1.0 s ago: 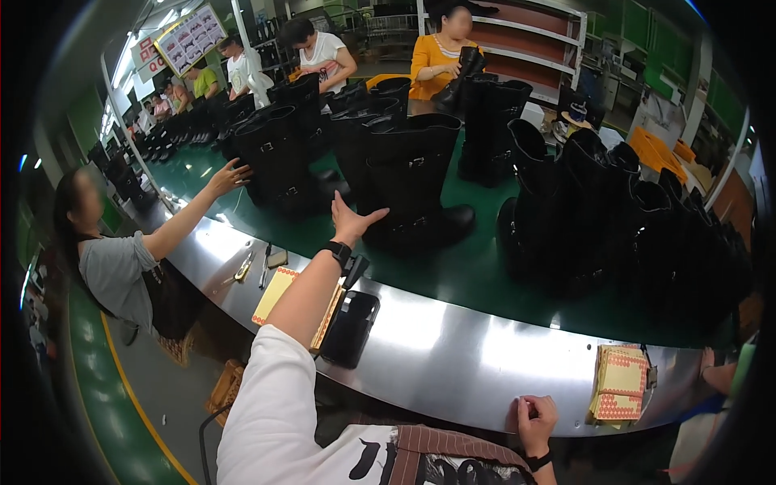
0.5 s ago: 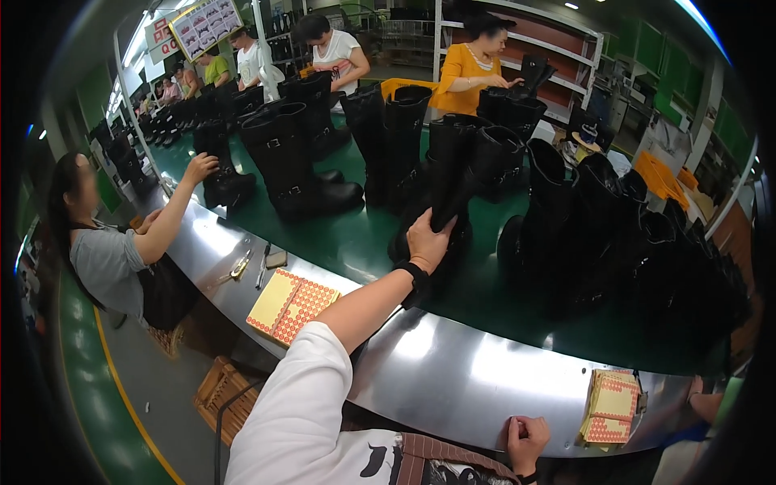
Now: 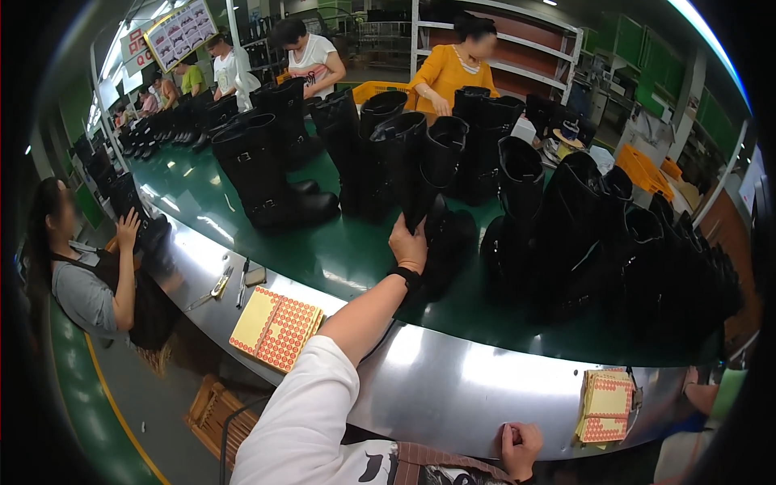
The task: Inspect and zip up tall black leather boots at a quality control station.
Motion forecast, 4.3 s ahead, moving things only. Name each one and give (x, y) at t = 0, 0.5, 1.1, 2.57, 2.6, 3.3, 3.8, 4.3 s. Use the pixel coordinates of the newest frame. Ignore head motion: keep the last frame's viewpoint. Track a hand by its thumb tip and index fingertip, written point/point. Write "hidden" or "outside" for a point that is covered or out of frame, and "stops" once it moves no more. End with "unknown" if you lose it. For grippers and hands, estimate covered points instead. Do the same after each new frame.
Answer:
pair of tall black buckled boots: (426, 200) (433, 200) (619, 303) stops
tall black quilted leather boot: (344, 155) (344, 155) (344, 155) (506, 429) (515, 417) (483, 346) (482, 362) (515, 390)
tall black quilted leather boot: (378, 139) (378, 139) (378, 139) (510, 362) (520, 366) (561, 359) (608, 360) (618, 374)
left hand: (427, 215)/(412, 212) (459, 237)/(424, 215) (371, 168)/(345, 144) (461, 352)/(454, 330) (466, 363)/(461, 343) (476, 429)/(490, 379) (463, 410)/(374, 401) (437, 469)/(483, 457)
right hand: (508, 428)/(510, 429) (510, 428)/(513, 426) (512, 428)/(515, 428) (520, 415)/(537, 391) (523, 415)/(537, 393) (479, 431)/(531, 383) (559, 413)/(571, 393) (523, 429)/(552, 383)

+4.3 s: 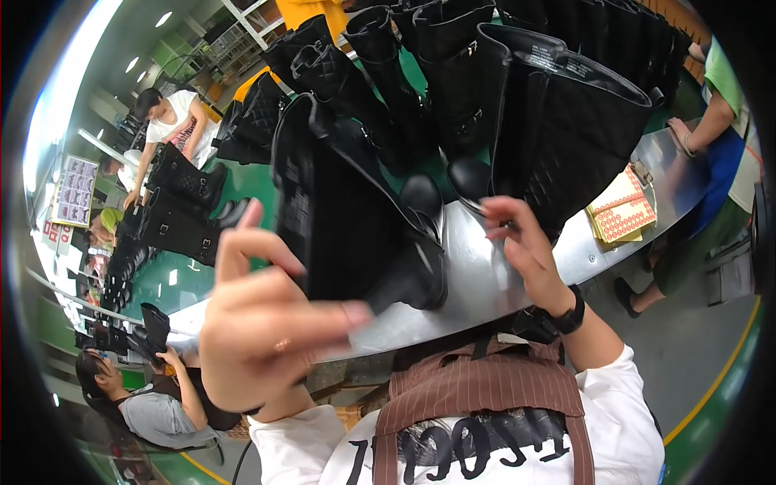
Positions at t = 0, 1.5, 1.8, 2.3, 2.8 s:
tall black quilted leather boot: (352, 224) (339, 265) (368, 249) (328, 248) (316, 245)
tall black quilted leather boot: (552, 145) (552, 145) (552, 145) (552, 145) (573, 163)
left hand: (346, 346)/(353, 309) (435, 324)/(418, 307) (436, 318)/(417, 301) (411, 323)/(387, 311) (508, 234)/(467, 179)
right hand: (493, 266)/(490, 202) (439, 290)/(449, 295) (433, 260)/(461, 296) (573, 233)/(603, 226) (553, 266)/(563, 219)

